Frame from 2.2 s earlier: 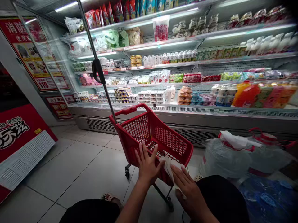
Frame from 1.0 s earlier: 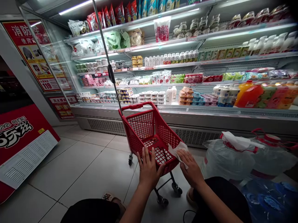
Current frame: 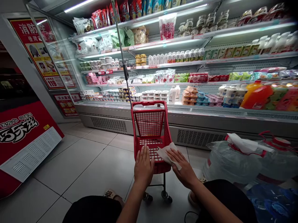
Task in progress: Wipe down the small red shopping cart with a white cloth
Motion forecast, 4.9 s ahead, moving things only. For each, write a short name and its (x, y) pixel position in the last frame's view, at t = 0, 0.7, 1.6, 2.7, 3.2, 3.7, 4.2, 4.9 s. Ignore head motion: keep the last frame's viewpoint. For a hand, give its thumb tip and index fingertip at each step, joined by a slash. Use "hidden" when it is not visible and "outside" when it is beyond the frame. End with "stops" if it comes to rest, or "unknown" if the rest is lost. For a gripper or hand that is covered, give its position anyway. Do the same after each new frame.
small red shopping cart: (151, 138) (148, 138) (147, 136) (152, 137) (153, 137) (156, 140) (157, 141) (158, 142)
white cloth: (169, 154) (168, 157) (158, 158) (173, 155) (185, 150) (190, 158) (195, 158) (194, 156)
left hand: (151, 158)/(148, 147) (146, 160)/(145, 147) (148, 161)/(149, 147) (154, 163)/(153, 146) (176, 172)/(171, 151) (178, 171)/(181, 152) (162, 163)/(165, 144) (163, 159)/(168, 144)
right hand: (172, 163)/(165, 151) (175, 166)/(165, 156) (160, 176)/(151, 161) (176, 168)/(169, 154) (188, 159)/(185, 146) (192, 174)/(189, 159) (188, 169)/(187, 154) (194, 170)/(192, 155)

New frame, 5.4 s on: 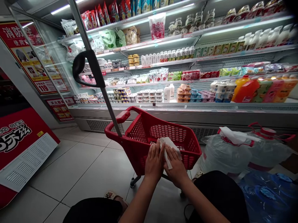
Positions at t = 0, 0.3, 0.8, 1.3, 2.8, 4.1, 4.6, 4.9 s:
white cloth: (169, 149) (190, 153) (168, 149) (193, 153) (157, 147) (168, 145) (152, 144) (154, 144)
left hand: (160, 157)/(164, 143) (160, 159)/(164, 144) (161, 157)/(162, 143) (155, 155)/(155, 141) (151, 153)/(149, 137) (151, 156)/(151, 139) (149, 155)/(150, 140) (139, 150)/(139, 138)
right hand: (165, 160)/(164, 146) (190, 166)/(187, 152) (164, 161)/(163, 147) (197, 167)/(196, 152) (155, 149)/(154, 138) (172, 157)/(167, 145) (153, 156)/(149, 144) (156, 153)/(152, 141)

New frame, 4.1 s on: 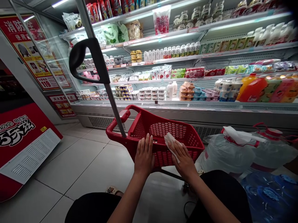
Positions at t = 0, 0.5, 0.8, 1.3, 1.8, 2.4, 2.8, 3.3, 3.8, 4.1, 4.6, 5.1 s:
small red shopping cart: (156, 138) (155, 137) (156, 137) (154, 137) (153, 134) (149, 133) stops
white cloth: (171, 143) (154, 142) (156, 142) (146, 140) (174, 141) (181, 146) (166, 153) (175, 146) (161, 154) (178, 141) (159, 153) (187, 131)
left hand: (153, 154)/(153, 137) (151, 153)/(152, 138) (141, 148)/(141, 135) (138, 149)/(141, 134) (147, 145)/(144, 130) (150, 151)/(153, 135) (152, 143)/(141, 133) (150, 147)/(145, 137) (155, 152)/(152, 141) (156, 152)/(156, 141) (152, 154)/(154, 141) unknown
right hand: (174, 155)/(169, 143) (155, 154)/(152, 142) (159, 151)/(154, 139) (149, 152)/(144, 140) (176, 150)/(174, 138) (185, 152)/(179, 142) (171, 165)/(165, 152) (181, 159)/(177, 146) (168, 167)/(160, 156) (182, 150)/(176, 140) (166, 169)/(158, 158) (188, 142)/(186, 131)

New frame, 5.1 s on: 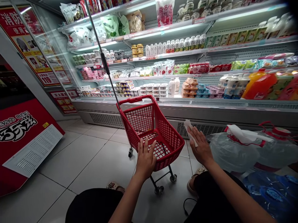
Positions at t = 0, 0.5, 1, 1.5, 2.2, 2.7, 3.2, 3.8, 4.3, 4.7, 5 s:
white cloth: (189, 129) (173, 148) (168, 160) (173, 160) (185, 151) (168, 157) (174, 150) (167, 150) (162, 154) (162, 151) (167, 141)
right hand: (190, 140)/(189, 129) (175, 163)/(168, 150) (171, 180)/(164, 159) (180, 159)/(175, 146) (167, 162)/(162, 154) (178, 162)/(168, 158) (177, 165)/(171, 154) (167, 164)/(157, 156) (172, 172)/(157, 159) (173, 159)/(162, 154) (174, 146)/(165, 142)

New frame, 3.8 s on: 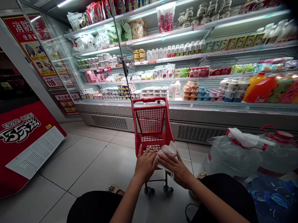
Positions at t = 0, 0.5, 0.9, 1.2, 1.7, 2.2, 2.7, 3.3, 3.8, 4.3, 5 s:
small red shopping cart: (152, 133) (149, 133) (149, 133) (148, 133) (145, 136) (145, 136) (144, 136) (148, 138) (153, 136) (159, 135) (165, 136)
white cloth: (169, 153) (163, 157) (163, 154) (168, 143) (157, 157) (163, 142) (160, 138) (164, 152) (166, 138) (168, 147) (159, 158)
left hand: (157, 157)/(160, 153) (152, 159)/(156, 151) (154, 159)/(158, 152) (159, 164)/(161, 156) (142, 158)/(146, 152) (141, 158)/(147, 152) (141, 158)/(147, 153) (140, 164)/(146, 155) (136, 156)/(144, 147) (137, 152)/(141, 142) (137, 153)/(142, 142)
right hand: (169, 167)/(158, 158) (173, 175)/(158, 162) (174, 162)/(163, 156) (175, 149)/(166, 145) (165, 169)/(153, 162) (162, 155)/(154, 147) (161, 149)/(153, 144) (159, 174)/(153, 169) (163, 147)/(159, 148) (148, 161)/(143, 149) (150, 168)/(143, 155)

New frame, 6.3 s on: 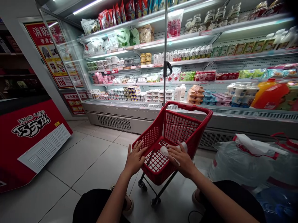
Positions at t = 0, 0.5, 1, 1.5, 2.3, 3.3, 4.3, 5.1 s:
small red shopping cart: (170, 141) (169, 139) (169, 139) (169, 138) (167, 137) stops
white cloth: (174, 150) (178, 155) (176, 147) (169, 155) (180, 141) (167, 147) (163, 148) (165, 146)
left hand: (141, 156)/(148, 147) (146, 155)/(152, 148) (147, 156)/(153, 149) (144, 155)/(151, 148) (160, 164)/(161, 154) (141, 158)/(147, 148) (158, 163)/(152, 147) (151, 169)/(154, 150)
right hand: (170, 155)/(164, 154) (160, 164)/(155, 164) (177, 149)/(175, 151) (171, 165)/(162, 157) (180, 147)/(174, 138) (165, 157)/(161, 146) (163, 158)/(158, 147) (166, 156)/(160, 146)

